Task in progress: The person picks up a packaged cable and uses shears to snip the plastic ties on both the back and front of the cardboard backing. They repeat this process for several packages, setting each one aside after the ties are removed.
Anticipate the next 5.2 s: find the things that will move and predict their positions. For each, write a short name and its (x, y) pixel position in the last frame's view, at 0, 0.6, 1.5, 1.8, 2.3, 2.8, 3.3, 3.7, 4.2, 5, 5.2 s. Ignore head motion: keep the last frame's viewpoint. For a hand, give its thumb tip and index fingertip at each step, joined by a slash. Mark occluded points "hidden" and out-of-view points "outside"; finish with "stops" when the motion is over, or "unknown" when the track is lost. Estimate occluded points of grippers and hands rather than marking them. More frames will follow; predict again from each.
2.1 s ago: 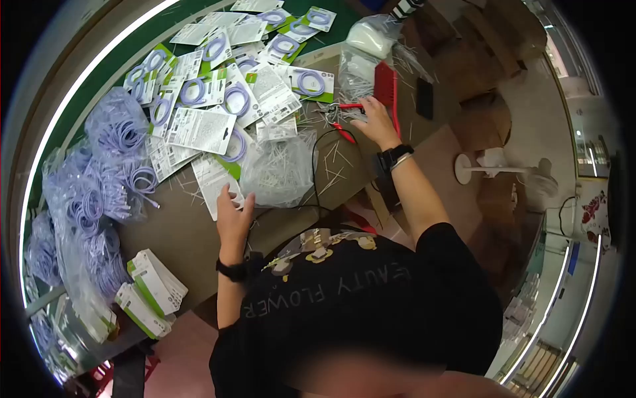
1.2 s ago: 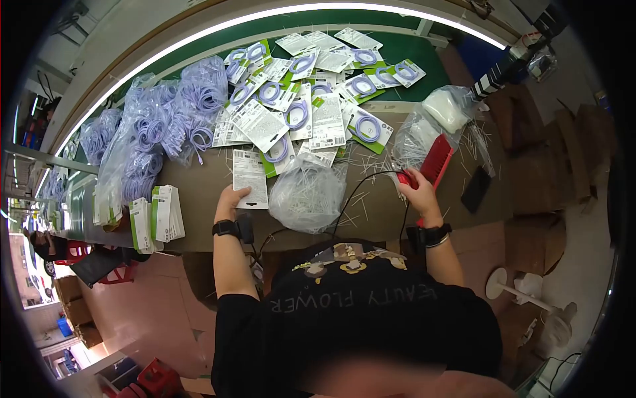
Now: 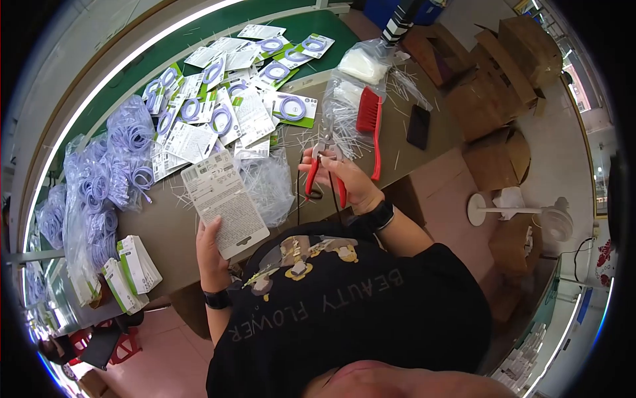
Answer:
red-handled shears: (326, 162) (374, 136) (279, 167) (269, 172) (273, 172) (291, 140) (289, 127) (295, 132) (233, 172) (198, 186) (197, 188)
carded purple cable package: (225, 202) (220, 204) (218, 203) (218, 202) (226, 199) (263, 191) (285, 185) (253, 192) (217, 211) (208, 197) (206, 198)
left hand: (219, 218)/(217, 200) (210, 217)/(214, 201) (200, 218)/(204, 198) (201, 217)/(205, 196) (209, 214)/(214, 194) (250, 207)/(247, 189) (279, 202)/(272, 182) (239, 201)/(242, 184) (194, 219)/(203, 204) (183, 205)/(194, 188) (182, 206)/(192, 189)
right hand: (327, 168)/(308, 147) (380, 145)/(370, 122) (301, 174)/(282, 140) (292, 175)/(275, 149) (299, 180)/(280, 155) (312, 143)/(295, 118) (285, 147)/(281, 123) (295, 150)/(283, 118) (258, 173)/(236, 149) (224, 183)/(202, 162) (224, 184)/(200, 164)

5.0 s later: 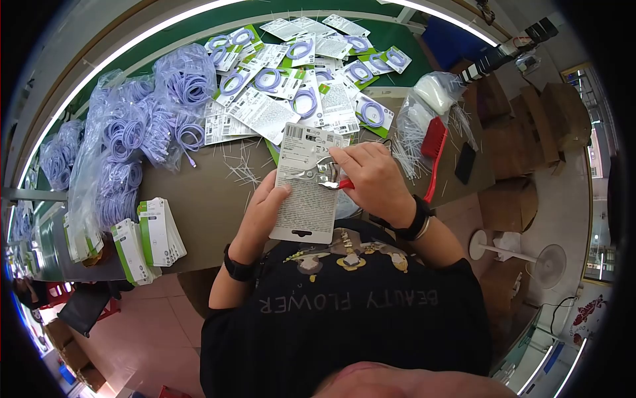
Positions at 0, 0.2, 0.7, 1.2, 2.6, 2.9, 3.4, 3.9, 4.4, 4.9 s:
red-handled shears: (327, 173) (325, 174) (358, 167) (337, 174) (308, 202) (312, 195) (379, 170) (407, 169) (393, 163) (389, 164)
carded purple cable package: (308, 183) (306, 185) (315, 205) (275, 176) (276, 167) (271, 169) (236, 222) stops
carded purple cable package: (263, 114) (263, 114) (263, 114) (263, 114) (263, 114) (263, 114) (263, 114) (263, 111) (300, 157) (336, 185)
left hand: (288, 186)/(296, 170) (287, 187)/(296, 171) (280, 192)/(290, 169) (260, 181)/(266, 166) (285, 193)/(270, 165) (287, 197)/(269, 170) (235, 209)/(216, 203) (262, 116)/(251, 120) (280, 169)/(280, 154) (314, 197)/(313, 179)
right hand: (347, 177)/(335, 149) (346, 177)/(333, 150) (357, 179)/(339, 172) (333, 194)/(332, 166) (319, 202)/(315, 188) (323, 195)/(318, 180) (377, 178)/(363, 171) (410, 189)/(386, 171) (403, 178)/(396, 142) (406, 171)/(401, 141)

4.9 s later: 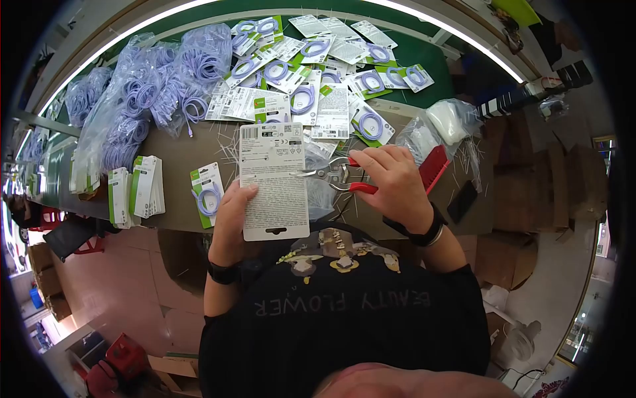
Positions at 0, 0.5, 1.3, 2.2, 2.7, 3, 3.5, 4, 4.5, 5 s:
red-handled shears: (340, 174) (349, 173) (341, 157) (343, 125) (346, 126) (354, 140) (329, 181) (308, 179) (348, 130) (364, 166)
carded purple cable package: (274, 181) (282, 188) (287, 195) (278, 150) (295, 150) (273, 154) (257, 147) (269, 151) (208, 185) (204, 192)
left hand: (253, 187)/(263, 172) (260, 194)/(271, 176) (269, 196)/(281, 177) (267, 175)/(268, 151) (261, 149)/(281, 136) (260, 155)/(272, 139) (250, 162)/(254, 143) (257, 159)/(263, 143) (198, 188)/(202, 179) (260, 145)/(246, 136)
right hand: (360, 186)/(356, 153) (366, 195)/(359, 161) (357, 179)/(350, 144) (334, 143)/(328, 142) (322, 152)/(325, 137) (343, 162)/(343, 140) (349, 196)/(344, 163) (322, 188)/(320, 162) (337, 143)/(335, 139) (357, 176)/(351, 170)

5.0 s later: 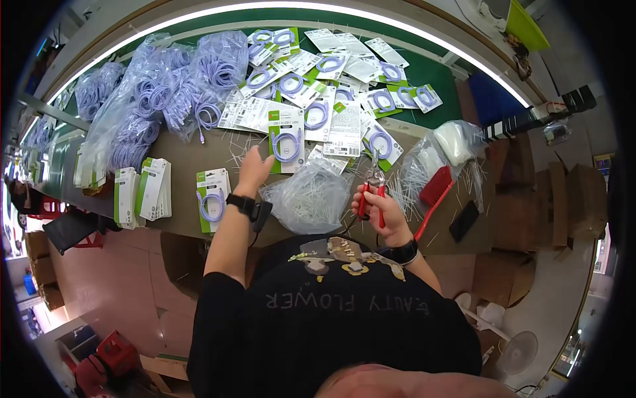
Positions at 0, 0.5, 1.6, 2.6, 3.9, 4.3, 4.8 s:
red-handled shears: (375, 185) (387, 193) (341, 203) (332, 197) (336, 203) (335, 200) (304, 190)
carded purple cable package: (286, 139) (279, 132) (291, 194) (288, 188) (273, 168) (272, 164) (283, 165)
left hand: (273, 157)/(258, 147) (265, 144)/(251, 137) (258, 183)/(314, 190) (276, 188)/(312, 187) (268, 179)/(270, 164) (272, 179)/(265, 160) (288, 191)/(279, 168)
right hand: (368, 194)/(362, 188) (378, 206)/(373, 193) (360, 222)/(357, 192) (346, 220)/(342, 187) (352, 217)/(353, 190) (348, 219)/(345, 193) (314, 200)/(316, 183)

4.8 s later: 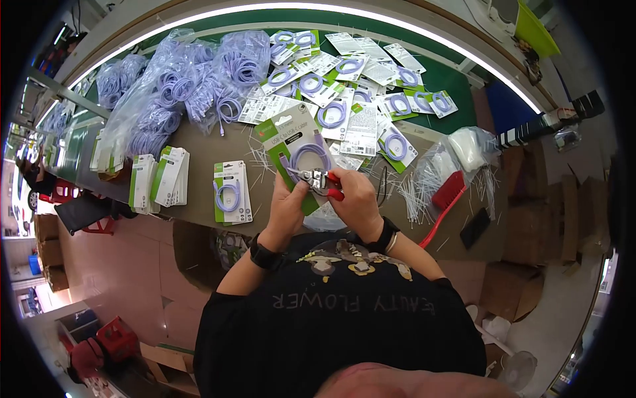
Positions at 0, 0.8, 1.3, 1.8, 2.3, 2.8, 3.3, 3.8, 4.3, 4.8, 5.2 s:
red-handled shears: (319, 181) (349, 199) (382, 208) (368, 202) (384, 204) (375, 190) (373, 193) (377, 173) (363, 183) (356, 176) (364, 161)
carded purple cable package: (300, 158) (239, 174) stops
carded purple cable package: (279, 106) (279, 106) (284, 117) (274, 141) (285, 156) (310, 184) (319, 189) (335, 194) (332, 193) (332, 186) (349, 158)
left hand: (303, 182)/(296, 159) (283, 129)/(275, 132) (280, 126)/(277, 131) (271, 150)/(273, 151) (271, 161)/(282, 154) (285, 182)/(296, 173) (295, 187)/(304, 178) (309, 195)/(317, 180) (309, 196)/(318, 178) (316, 191)/(319, 168) (333, 181)/(328, 147)
right hand: (328, 192)/(331, 174) (347, 211)/(350, 190) (371, 217)/(379, 199) (360, 213)/(365, 193) (372, 212)/(379, 187) (390, 204)/(392, 173) (393, 207)/(390, 180) (393, 188)/(397, 158) (382, 194)/(380, 165) (363, 198)/(367, 167) (344, 178)/(356, 161)

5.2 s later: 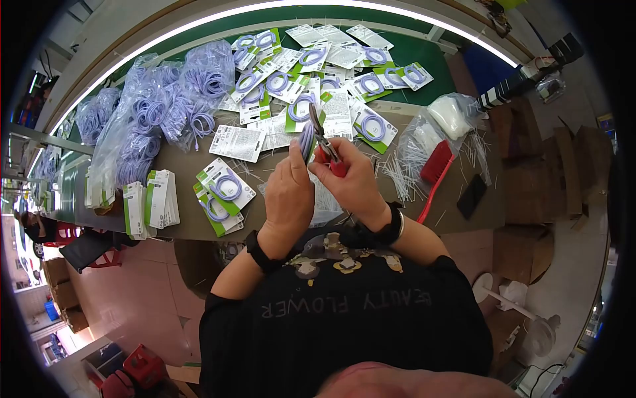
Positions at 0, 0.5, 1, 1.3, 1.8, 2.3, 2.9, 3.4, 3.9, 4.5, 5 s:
red-handled shears: (327, 149) (326, 166) (319, 170) (338, 159) (356, 134) (325, 179) (295, 186) (292, 176) (282, 191) (358, 171) (364, 184)
carded purple cable package: (309, 149) (297, 177) (301, 177) (300, 172) (305, 155) (261, 140) (280, 150) (256, 166) (282, 173) hidden hidden
left hand: (302, 175)/(290, 143) (285, 181)/(292, 162) (288, 184)/(295, 163) (286, 186)/(289, 160) (276, 164)/(290, 149) (262, 169)/(257, 154) (273, 168)/(273, 152) (250, 179)/(250, 162) (269, 192)/(267, 176) (244, 150)/(247, 159) (228, 162)/(230, 154)
right hand: (310, 171)/(319, 151) (348, 177)/(343, 148) (341, 178)/(335, 150) (335, 177)/(336, 156) (335, 162)/(335, 148) (346, 195)/(341, 164) (317, 189)/(311, 167) (303, 187)/(303, 157) (294, 203)/(290, 172) (347, 188)/(346, 167) (355, 195)/(359, 170)

